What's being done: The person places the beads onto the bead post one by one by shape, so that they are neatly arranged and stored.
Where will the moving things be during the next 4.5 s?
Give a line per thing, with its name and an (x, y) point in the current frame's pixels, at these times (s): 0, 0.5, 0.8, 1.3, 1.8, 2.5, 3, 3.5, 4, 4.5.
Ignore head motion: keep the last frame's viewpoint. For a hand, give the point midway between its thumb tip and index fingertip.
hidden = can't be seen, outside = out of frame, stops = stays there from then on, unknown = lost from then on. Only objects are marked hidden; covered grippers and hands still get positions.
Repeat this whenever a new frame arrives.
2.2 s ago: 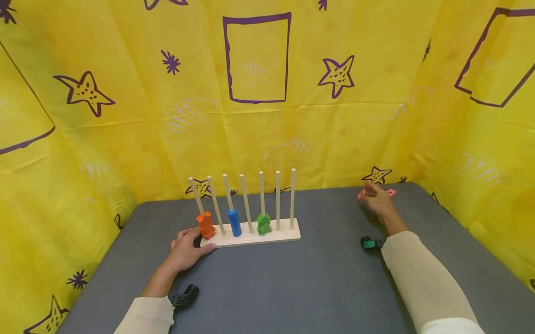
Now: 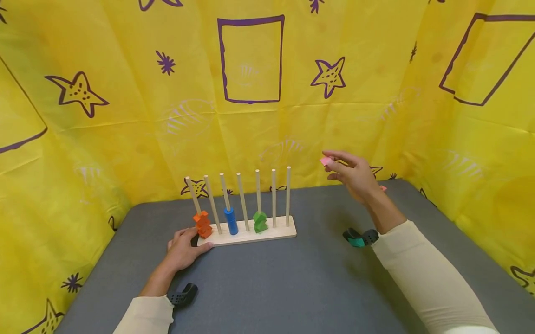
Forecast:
pink square bead: (326, 161) (306, 159) (295, 161) (288, 169) (287, 186) (287, 207) (286, 216) (286, 224) stops
right hand: (323, 157) (303, 156) (291, 158) (283, 168) (283, 184) (282, 207) (282, 218) (284, 225) (311, 195) (360, 171)

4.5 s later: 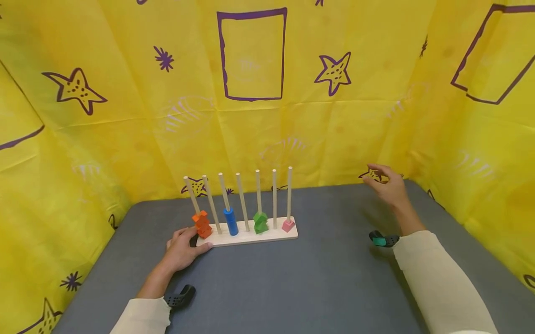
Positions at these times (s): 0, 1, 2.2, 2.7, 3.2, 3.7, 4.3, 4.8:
pink square bead: (385, 192) (383, 193) (373, 189) (356, 176) (332, 169) (301, 160) (289, 166) (287, 177)
right hand: (365, 172) (376, 190) (368, 187) (352, 177) (328, 169) (297, 159) (284, 165) (283, 177)

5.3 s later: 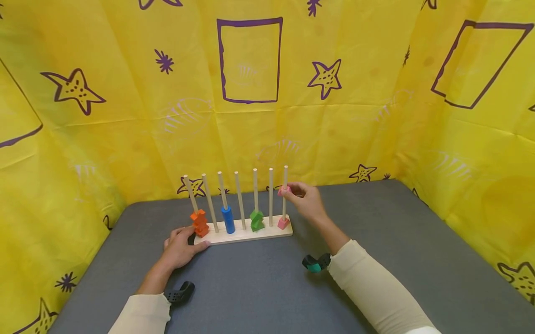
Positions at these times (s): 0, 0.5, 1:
pink square bead: (283, 191) (283, 204) (282, 212)
right hand: (280, 190) (281, 203) (280, 211)

